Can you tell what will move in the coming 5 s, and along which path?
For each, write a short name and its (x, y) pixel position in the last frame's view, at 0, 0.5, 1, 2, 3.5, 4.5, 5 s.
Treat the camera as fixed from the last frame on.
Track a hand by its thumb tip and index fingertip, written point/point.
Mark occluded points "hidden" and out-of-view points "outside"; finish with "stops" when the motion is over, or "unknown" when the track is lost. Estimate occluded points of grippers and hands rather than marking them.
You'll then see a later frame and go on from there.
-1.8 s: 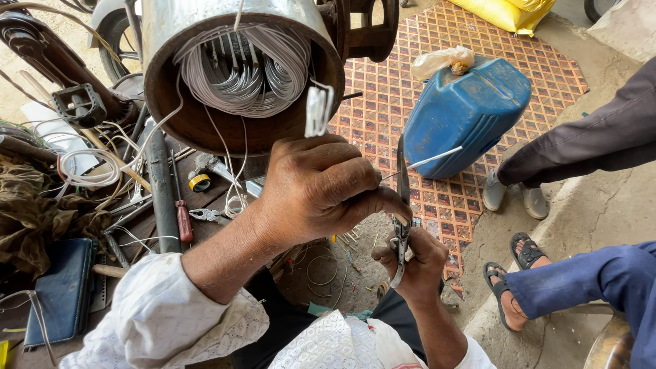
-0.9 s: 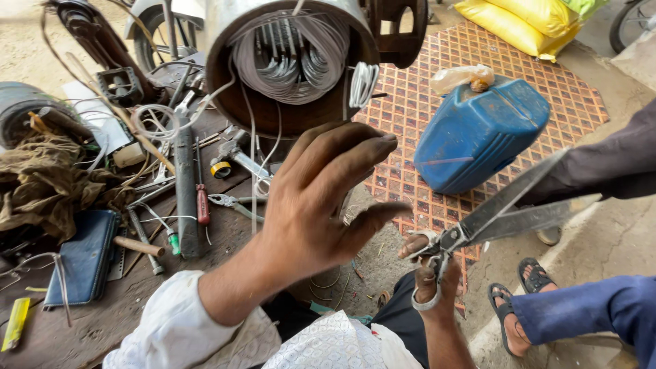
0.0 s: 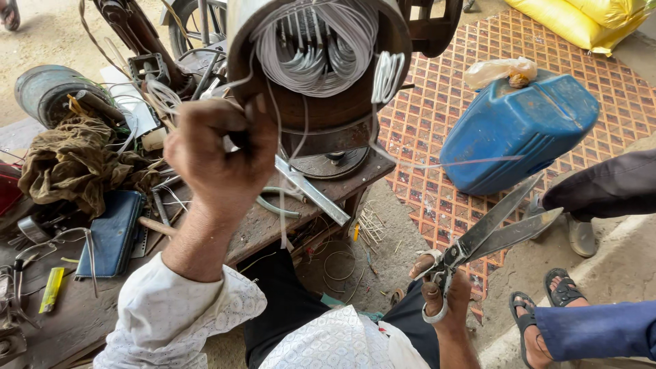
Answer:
large metal scissors: (459, 252) (431, 261) (425, 268) (406, 254) (392, 255) (406, 271) (401, 276)
white lead wire: (281, 154) (281, 154) (308, 113) (297, 153) (303, 148) (291, 156) (289, 159)
left hand: (254, 98)/(236, 120) (325, 165)/(321, 152) (325, 172)/(344, 138) (376, 235)/(398, 201) (393, 254)/(378, 203) (394, 265)/(321, 229) (379, 277)/(336, 223)
right hand: (427, 287)/(420, 265) (402, 295)/(411, 265) (401, 301)/(409, 268) (372, 289)/(399, 267) (372, 284)/(385, 281) (377, 279)/(397, 276) (380, 303)/(401, 271)

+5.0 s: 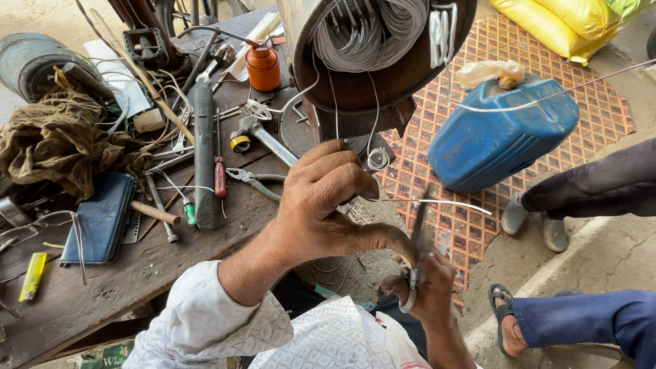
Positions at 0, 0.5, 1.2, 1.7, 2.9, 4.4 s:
large metal scissors: (417, 251) (407, 248) (400, 243) (330, 178) (321, 152) (321, 152)
white lead wire with a coiled bundle: (449, 70) (449, 70) (449, 70) (449, 70) (449, 70) (453, 82)
white lead wire: (337, 128) (338, 133) (327, 136) (331, 155) (333, 149) (346, 159)
left hand: (401, 250)/(364, 197) (407, 239)/(382, 198) (399, 252)/(366, 208) (359, 263)/(368, 243) (326, 164)/(333, 187) (354, 205)/(360, 220)
right hand: (385, 282)/(403, 253) (377, 279)/(395, 271) (376, 269)/(394, 262) (328, 199)/(350, 186) (357, 169)/(360, 156) (422, 105)/(445, 96)

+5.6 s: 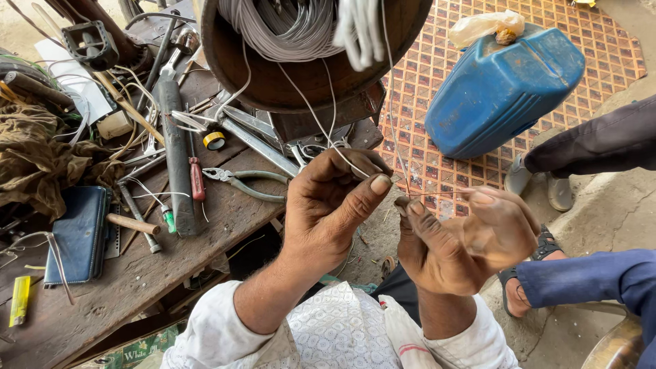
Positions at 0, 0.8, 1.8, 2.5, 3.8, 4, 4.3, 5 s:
white lead wire with a coiled bundle: (392, 113) (388, 82) (387, 77) (381, 69) (355, 81) (351, 85) (360, 91) (379, 81)
white lead wire: (328, 138) (334, 128) (342, 116) (335, 113) (300, 119) (300, 121) (308, 129) (331, 130)
left hand: (379, 187)/(375, 181) (403, 173)/(411, 162) (415, 155)/(424, 152) (415, 157)/(417, 156) (383, 165)/(385, 160) (385, 167)/(387, 162) (385, 172)/(387, 170) (406, 171)/(407, 169)
right hand: (407, 208)/(414, 216) (426, 196)/(439, 201) (439, 169)/(453, 160) (428, 157)/(427, 153) (406, 188)/(416, 177) (406, 181)/(405, 170) (423, 189)/(438, 175) (421, 183)/(443, 175)

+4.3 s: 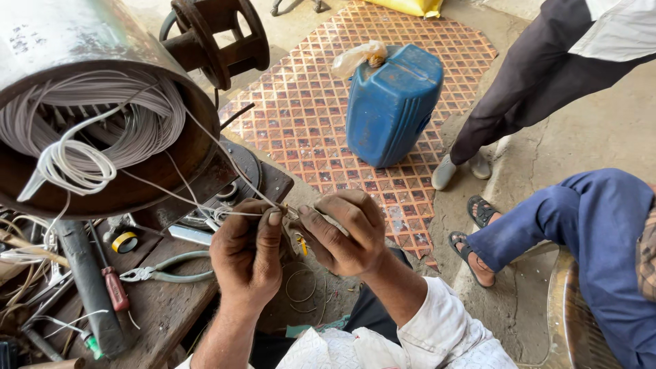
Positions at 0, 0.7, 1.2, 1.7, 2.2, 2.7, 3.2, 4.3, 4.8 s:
pliers with grey-green handles: (156, 273) (156, 273) (156, 273) (156, 273) (156, 273) (156, 273) (156, 273) (199, 278) (319, 249)
white lead wire with a coiled bundle: (228, 157) (230, 147) (232, 152) (229, 154) (221, 159) (212, 167) hidden (219, 175) (219, 175)
white lead wire: (195, 204) (205, 201) (198, 206) (190, 211) (179, 218) (167, 225) hidden (176, 216) (176, 216)
left hand: (273, 218)/(276, 214) (285, 211)/(288, 210) (281, 217)/(285, 216) (272, 220)/(280, 219) (254, 229)/(277, 224) (264, 242)/(263, 236) (192, 264)/(196, 248) (230, 336)/(226, 319) (240, 298)/(240, 277)
right hand: (301, 222)/(304, 208) (298, 218)/(307, 206) (305, 229)/(318, 208) (312, 228)/(301, 224) (299, 231)/(304, 225) (280, 243)/(290, 236) (278, 248)/(263, 249) (249, 277)/(247, 290) (322, 294)/(307, 281)

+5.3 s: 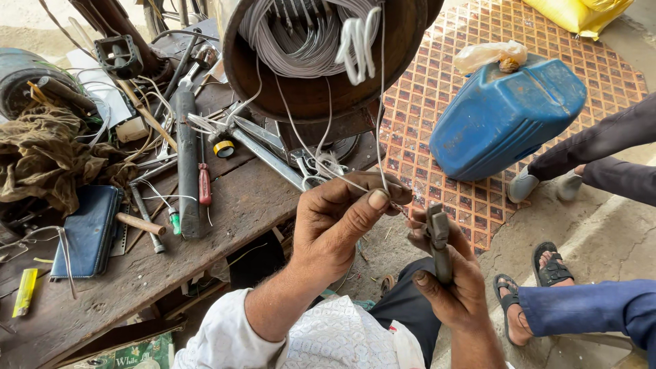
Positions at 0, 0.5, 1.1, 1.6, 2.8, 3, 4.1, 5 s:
pliers with grey-green handles: (440, 238) (410, 239) (383, 242) (378, 237) (377, 233) (372, 256) (369, 246) (394, 247)
white lead wire with a coiled bundle: (380, 113) (371, 114) (362, 118) (361, 121) (351, 119) (353, 118) (355, 113) (372, 120)
white lead wire: (308, 151) (291, 151) (281, 144) (281, 144) (273, 145) (276, 144) (285, 145) (315, 145)
left hand: (376, 201)/(392, 187) (364, 195)/(375, 192) (349, 191)/(361, 189) (353, 195)/(360, 195) (340, 189)/(342, 189) (343, 196)/(348, 196) (348, 194)/(354, 194) (370, 196)/(378, 195)
right hand: (415, 277)/(414, 239) (400, 273)/(410, 243) (398, 278)/(390, 259) (365, 266)/(401, 223) (371, 267)/(401, 245) (405, 281)/(370, 262) (371, 303)/(370, 241) (418, 288)/(398, 289)

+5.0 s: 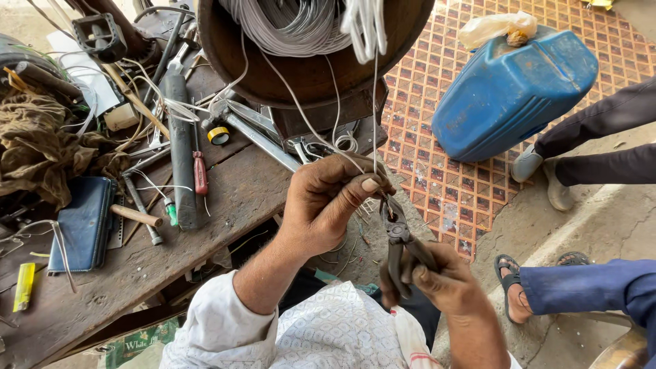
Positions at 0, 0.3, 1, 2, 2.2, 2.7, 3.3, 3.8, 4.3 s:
pliers with grey-green handles: (399, 236) (447, 226) (416, 187) (406, 180) (404, 180) (408, 185) (452, 195) (411, 237) (412, 235)
white lead wire with a coiled bundle: (375, 103) (374, 110) (393, 90) (402, 86) (402, 85) (400, 86) (392, 84) (392, 92) (402, 83)
white lead wire: (313, 131) (304, 132) (323, 119) (336, 113) (335, 113) (331, 115) (316, 121) (318, 123) (323, 121)
left hand: (373, 185)/(381, 183) (380, 211)/(377, 191) (373, 211)/(348, 205) (372, 212)/(347, 157) (371, 210)/(347, 156) (366, 211)/(346, 158) (363, 197)/(361, 188) (379, 204)/(381, 206) (261, 172)/(248, 160)
right hand: (424, 277)/(402, 277) (447, 246)/(417, 212) (454, 217)/(422, 189) (480, 191)/(441, 162) (464, 195)/(444, 163) (457, 192)/(463, 169) (438, 218)/(426, 201) (397, 247)/(393, 239) (399, 253)/(396, 235)

